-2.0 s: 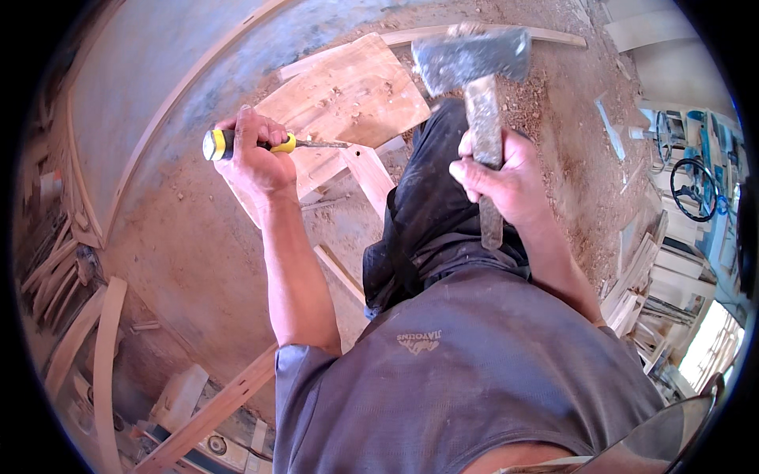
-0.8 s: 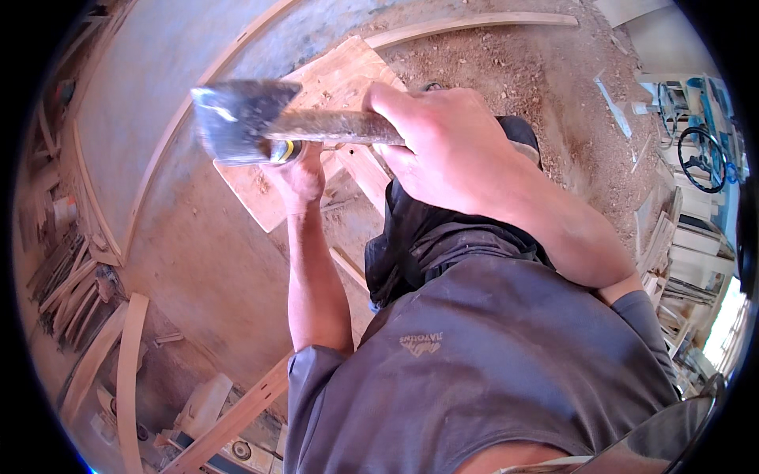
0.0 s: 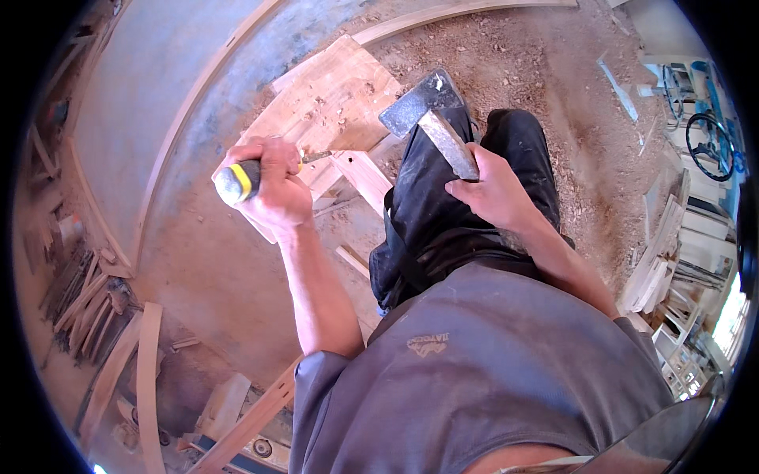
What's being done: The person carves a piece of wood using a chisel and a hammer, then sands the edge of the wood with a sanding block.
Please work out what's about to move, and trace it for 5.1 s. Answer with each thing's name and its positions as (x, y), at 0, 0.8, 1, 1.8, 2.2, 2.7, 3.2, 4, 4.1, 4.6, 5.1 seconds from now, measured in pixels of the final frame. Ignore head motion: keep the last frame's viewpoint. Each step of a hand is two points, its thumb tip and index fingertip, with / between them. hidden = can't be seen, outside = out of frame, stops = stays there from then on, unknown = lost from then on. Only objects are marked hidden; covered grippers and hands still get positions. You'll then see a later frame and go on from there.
chisel with yellow and black handle: (273, 169) (287, 166) (289, 159) (285, 157) (296, 134) (298, 134) (312, 141) (279, 173) (300, 171) (266, 159) (275, 151)
wooden-handled hatchet used as a hammer: (448, 142) (412, 87) (412, 90) (413, 126) (422, 127) (434, 60) (553, 76) (446, 149) stops
left hand: (281, 145)/(271, 157) (286, 143)/(284, 151) (295, 136)/(291, 137) (282, 126)/(284, 131) (308, 107)/(306, 112) (323, 115)/(318, 115) (339, 125)/(332, 136) (305, 152)/(301, 155) (311, 137)/(306, 136) (253, 130)/(248, 147) (269, 116)/(263, 130)
right hand: (450, 185)/(458, 161) (426, 142)/(430, 111) (424, 147)/(427, 119) (426, 173)/(426, 143) (427, 172)/(430, 143) (392, 105)/(395, 76) (368, 91)/(384, 48) (446, 186)/(449, 171) (445, 185)/(446, 171) (439, 180)/(439, 170) (440, 181)/(441, 170)

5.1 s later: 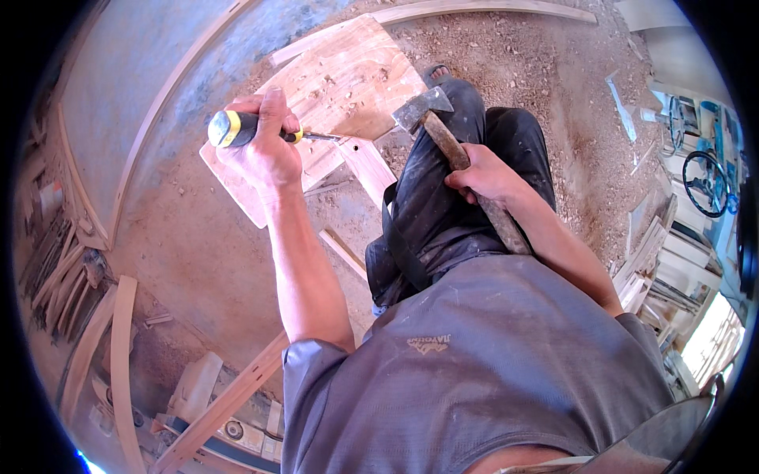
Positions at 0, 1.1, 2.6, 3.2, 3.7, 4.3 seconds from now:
chisel with yellow and black handle: (279, 134) (307, 100) (291, 152) (278, 160) (275, 142) (269, 153)
wooden-handled hatchet used as a hammer: (452, 152) (576, 100) (418, 137) (444, 154) stops
left hand: (277, 93)/(267, 109) (342, 52)/(325, 69) (299, 125)/(293, 129) (262, 132)/(249, 131) (264, 116)/(243, 115) (241, 124)/(230, 137)
right hand: (445, 182)/(446, 170) (527, 118)/(536, 104) (438, 188)/(447, 160) (445, 191)/(448, 172) (449, 186)/(451, 167) (449, 190)/(453, 173)

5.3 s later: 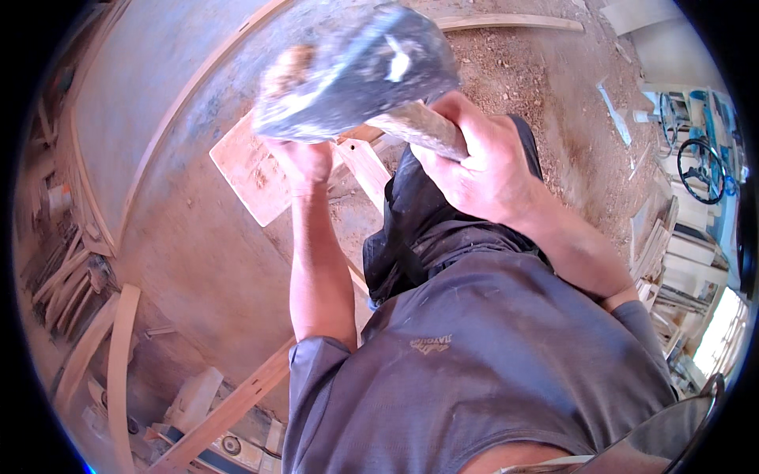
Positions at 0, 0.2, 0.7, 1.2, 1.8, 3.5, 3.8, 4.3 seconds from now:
chisel with yellow and black handle: (303, 136) (309, 134) (402, 145) (398, 125) (323, 129) (309, 142) (332, 148) (309, 162)
wooden-handled hatchet used as a hammer: (403, 118) (461, 111) (508, 117) (504, 118) (461, 102) (416, 121) (498, 156) (497, 136)
left hand: (317, 98)/(306, 93) (332, 110)/(329, 119) (424, 137)/(410, 135) (418, 120)/(407, 112) (343, 108)/(338, 116) (326, 120)/(318, 129) (359, 128)/(355, 136) (335, 158)/(321, 168)
right hand: (426, 140)/(435, 124) (436, 156)/(446, 135) (479, 156)/(490, 146) (475, 157)/(487, 145) (444, 148)/(453, 116) (441, 166)/(440, 137) (486, 180)/(489, 169) (483, 153)/(492, 147)

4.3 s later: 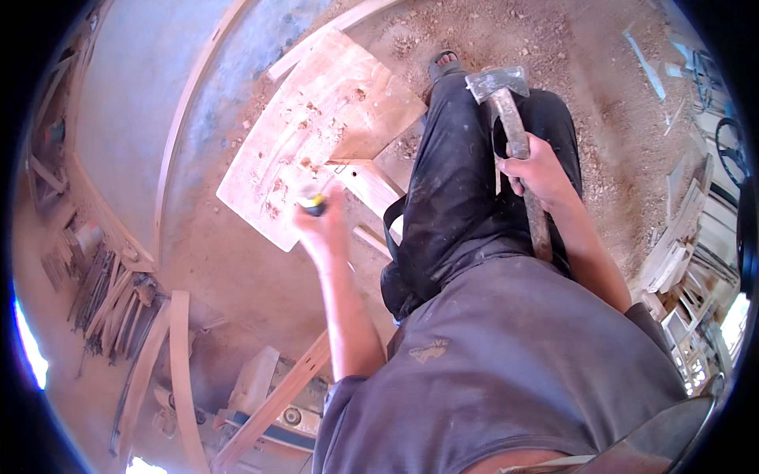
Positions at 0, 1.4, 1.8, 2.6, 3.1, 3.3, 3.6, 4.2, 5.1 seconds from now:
chisel with yellow and black handle: (312, 197) (327, 220) (264, 222) (276, 177) (295, 176) (294, 179) (295, 184) (259, 218) (331, 165)
wooden-handled hatchet used as a hammer: (515, 140) (536, 135) (528, 123) (358, 127) (286, 178) (294, 183) (306, 198) (416, 158) (414, 174)
left hand: (337, 187)/(326, 197) (351, 210)/(336, 207) (252, 201)/(241, 206) (284, 141)/(281, 156) (330, 152)/(315, 154) (326, 160)/(313, 159) (313, 167)/(301, 158) (239, 195)/(239, 214) (351, 137)/(346, 139)
right hand: (498, 163)/(509, 153) (518, 154)/(528, 148) (505, 155)/(519, 140) (350, 192)/(337, 140) (373, 199)/(352, 168) (379, 207)/(362, 178) (372, 212)/(362, 187) (430, 216)/(429, 178) (437, 202)/(439, 177)

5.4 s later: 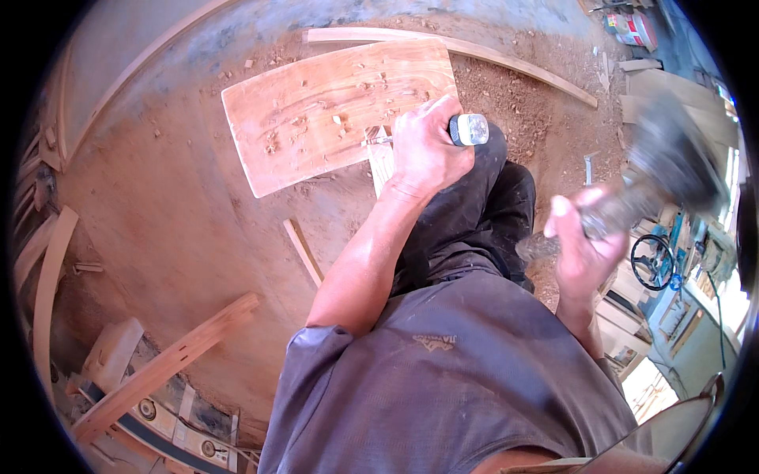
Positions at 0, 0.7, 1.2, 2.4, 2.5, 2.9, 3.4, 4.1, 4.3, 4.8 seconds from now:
chisel with yellow and black handle: (439, 134) (425, 140) (266, 139) (435, 122) (443, 128) (431, 126) (262, 149) (340, 189) (347, 217) (368, 199)
wooden-handled hatchet used as a hammer: (629, 201) (521, 161) (514, 200) (518, 169) (552, 159) (516, 153) (496, 207) (481, 206) (480, 198) (536, 157)
left hand: (460, 127)/(452, 123) (444, 137)/(447, 127) (283, 111)/(278, 120) (459, 120)/(455, 118) (462, 123)/(459, 120) (444, 117)/(444, 114) (275, 114)/(270, 117) (361, 157)/(353, 164) (368, 186)/(357, 188) (395, 192)/(357, 188)
right hand: (554, 206)/(570, 193) (509, 199)/(522, 184) (501, 239)/(508, 224) (512, 200)/(524, 184) (529, 202)/(542, 187) (507, 198)/(519, 179) (488, 248)/(497, 233) (481, 245)/(484, 230) (481, 234)/(482, 219) (528, 174)/(529, 169)

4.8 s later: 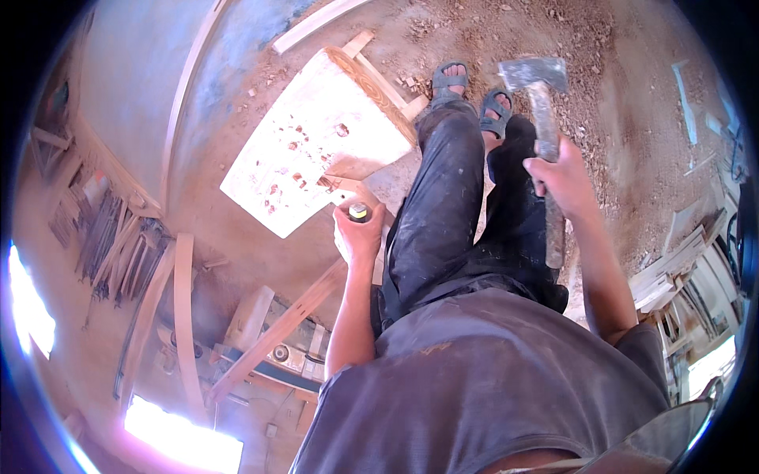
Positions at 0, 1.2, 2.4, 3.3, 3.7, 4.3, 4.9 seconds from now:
chisel with yellow and black handle: (358, 219) (263, 254) (284, 220) (242, 261) (268, 249) (282, 232) (294, 226)
wooden-handled hatchet used as a hammer: (544, 128) (428, 227) (340, 337) (414, 193) (414, 197) (413, 390) outside
left hand: (382, 205)/(351, 208) (234, 246)/(238, 251) (299, 202)/(294, 208) (223, 256)/(236, 263) (247, 239)/(252, 247) (292, 212)/(292, 220) (317, 213)/(313, 222)
right hand: (527, 161)/(536, 147) (420, 269)/(428, 238) (334, 332)/(339, 329) (418, 238)/(430, 209) (418, 242)/(429, 212) (351, 336)/(357, 346) (324, 449)/(322, 456)

